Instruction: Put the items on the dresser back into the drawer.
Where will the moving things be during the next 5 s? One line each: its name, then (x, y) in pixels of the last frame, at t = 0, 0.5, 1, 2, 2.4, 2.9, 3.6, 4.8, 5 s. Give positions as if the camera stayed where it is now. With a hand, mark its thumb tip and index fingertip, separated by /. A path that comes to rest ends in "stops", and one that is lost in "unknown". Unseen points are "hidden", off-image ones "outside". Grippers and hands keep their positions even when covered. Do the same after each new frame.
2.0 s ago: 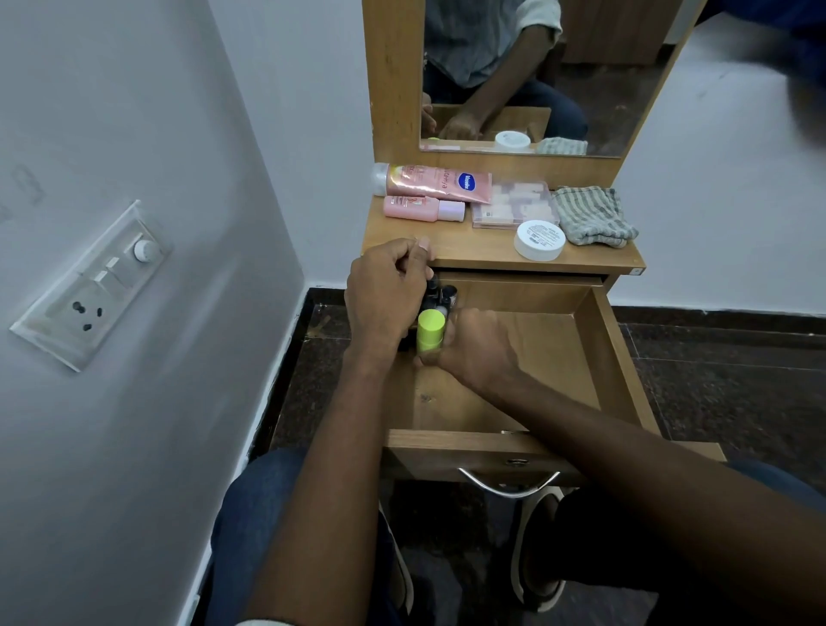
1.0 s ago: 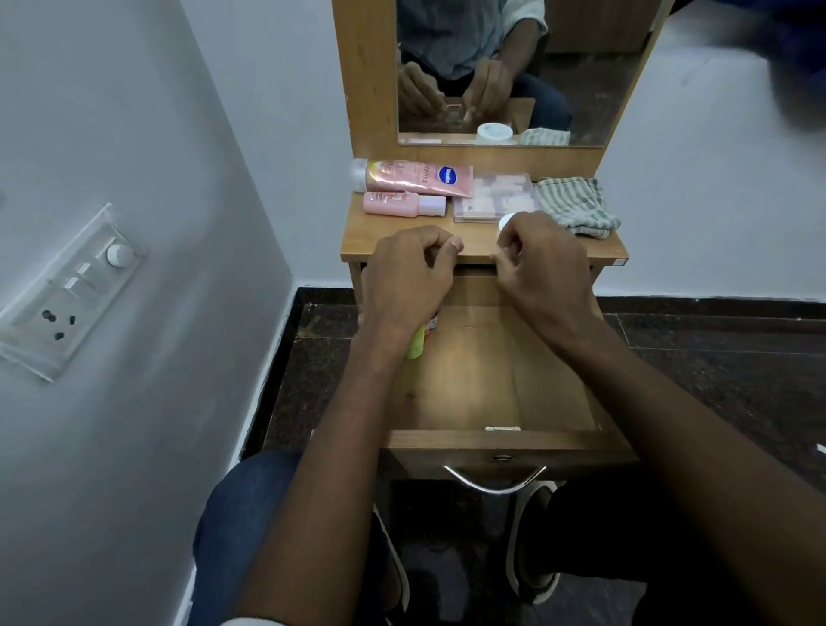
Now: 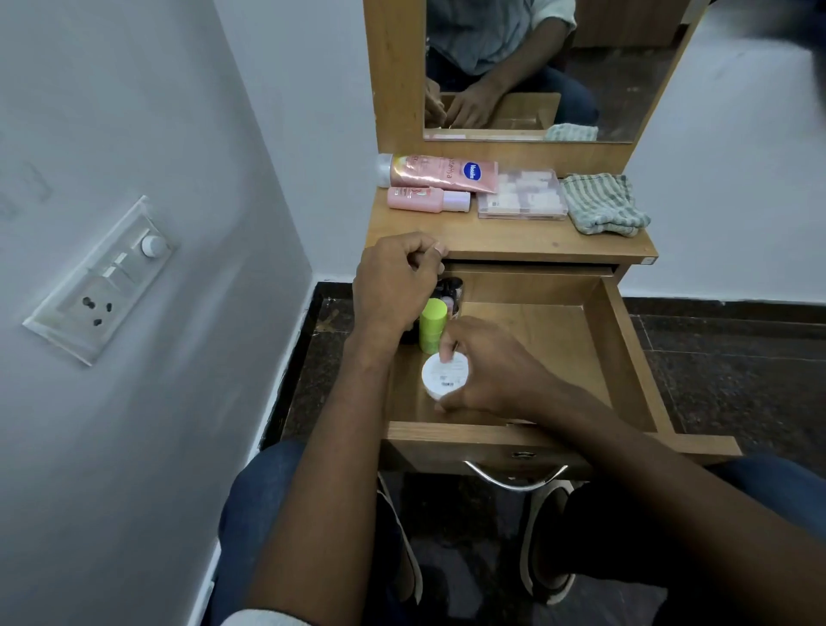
lime green bottle: (432, 324) (432, 324) (428, 326) (474, 294) (472, 291) (479, 295) stops
round white jar: (445, 376) (417, 404) stops
clear plastic case: (521, 194) (521, 194) (521, 194) (521, 194) (521, 194) (521, 194) (518, 205) (510, 275) (514, 308)
left hand: (438, 243)/(446, 254) (434, 248)/(442, 258) (427, 248)/(433, 260) (434, 250)/(440, 260) (438, 245)/(443, 256) (427, 236)/(429, 225) (457, 247)/(453, 228) (460, 261)/(463, 231) (476, 265)/(497, 251)
right hand: (439, 406)/(446, 361) (433, 406)/(424, 398) (426, 330)/(456, 293) (464, 296)/(479, 279) (467, 274)/(497, 287) (454, 217)/(451, 185) (490, 224)/(512, 220) (522, 272)/(551, 231) (519, 282)/(545, 242)

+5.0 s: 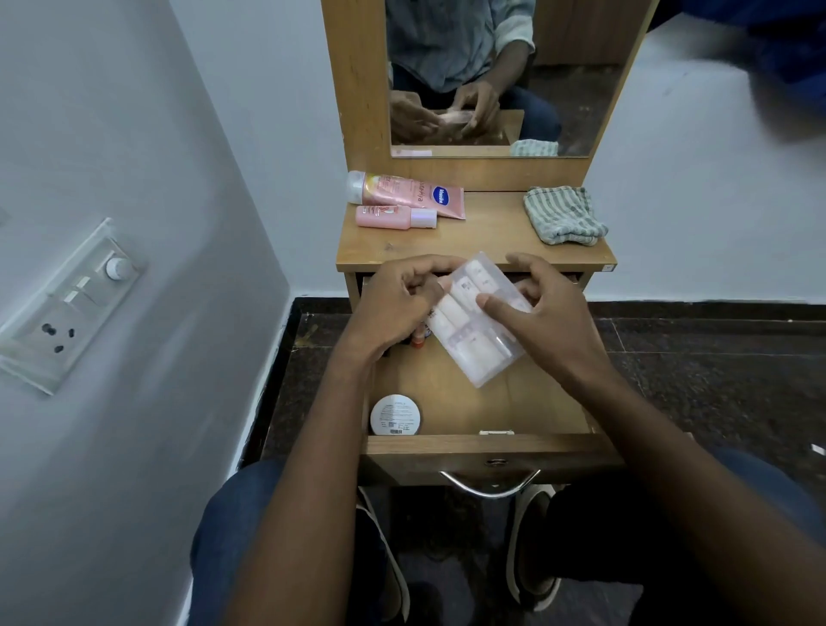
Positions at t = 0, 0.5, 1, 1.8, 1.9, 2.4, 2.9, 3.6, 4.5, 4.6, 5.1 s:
clear plastic case: (479, 319) (477, 385) (459, 397) stops
pink Vaseline tube: (407, 194) (407, 194) (407, 194) (407, 194) (407, 194) (407, 191) (410, 195) (419, 221) (494, 374) (500, 366) (531, 383)
small pink bottle with lilac cap: (396, 217) (396, 217) (396, 217) (396, 217) (396, 217) (407, 219) (407, 212) (385, 200) (485, 330) (481, 319) (503, 322)
left hand: (444, 278)/(464, 263) (442, 299)/(453, 297) (441, 294)/(454, 295) (427, 252)/(433, 252) (411, 236)/(420, 232) (398, 222)/(401, 196) (379, 227)/(391, 206) (373, 207)/(378, 209) (520, 366)/(480, 358) (514, 359)/(475, 346) (522, 349)/(508, 346)
right hand: (485, 293)/(508, 254) (491, 364)/(490, 345) (473, 387)/(471, 356) (448, 244)/(443, 251) (444, 220)/(434, 219) (447, 220)/(428, 185) (473, 218)/(456, 207) (442, 244)/(441, 224) (523, 348)/(501, 320) (529, 353)/(510, 317) (525, 339)/(517, 307)

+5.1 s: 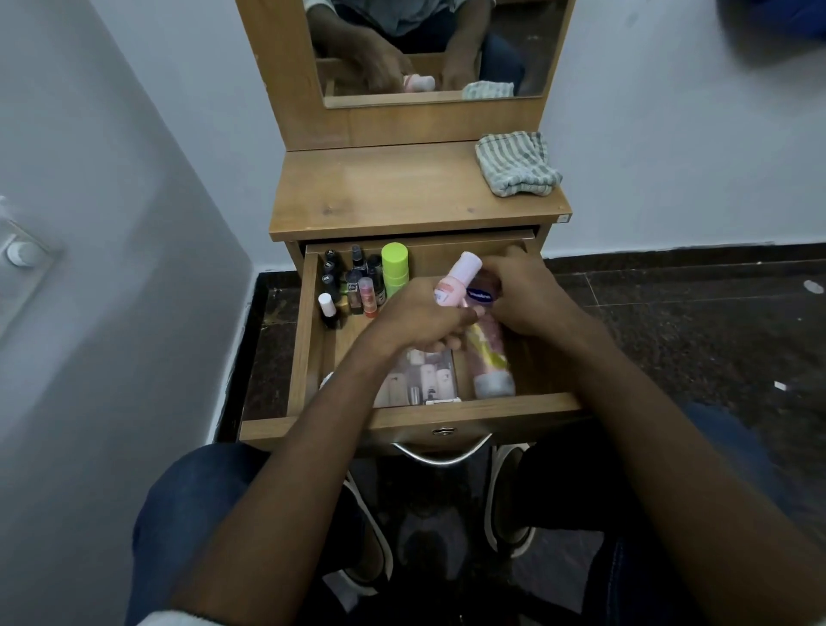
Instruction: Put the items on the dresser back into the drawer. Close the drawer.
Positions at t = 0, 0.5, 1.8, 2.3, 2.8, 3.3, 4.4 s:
pink Vaseline tube: (485, 346) (523, 365) (520, 358) stops
small pink bottle with lilac cap: (454, 284) (439, 282) (463, 329) (480, 357) (481, 356) hidden hidden
left hand: (475, 312)/(461, 309) (473, 281)/(442, 308) (461, 313)/(451, 296) (439, 322)/(459, 326) (436, 320)/(452, 320) (418, 322)/(417, 323) (408, 308)/(411, 291)
right hand: (481, 300)/(472, 267) (491, 345)/(475, 323) (480, 300)/(457, 285) (477, 322)/(467, 321) (478, 325)/(471, 319) (461, 340)/(463, 346) (450, 334)/(448, 336)

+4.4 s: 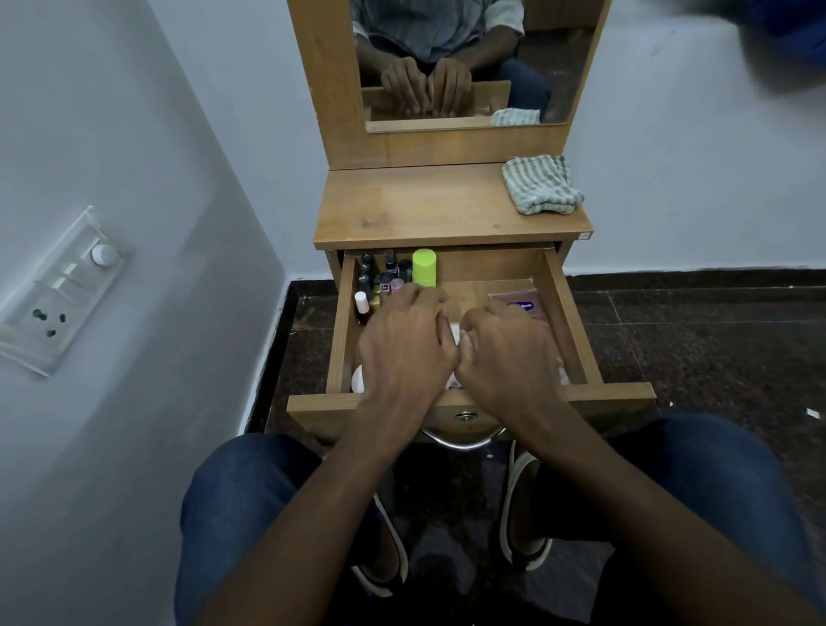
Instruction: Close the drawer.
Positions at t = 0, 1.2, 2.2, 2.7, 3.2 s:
wooden drawer with metal handle: (465, 409) (453, 302) (449, 260) stops
left hand: (437, 313)/(440, 297) (438, 270)/(409, 209) (406, 261)/(414, 190) (406, 261)/(388, 200) (412, 194)/(402, 179)
right hand: (475, 337)/(473, 340) (457, 284)/(477, 222) (476, 247)/(463, 195) (475, 259)/(479, 190) (473, 209)/(481, 178)

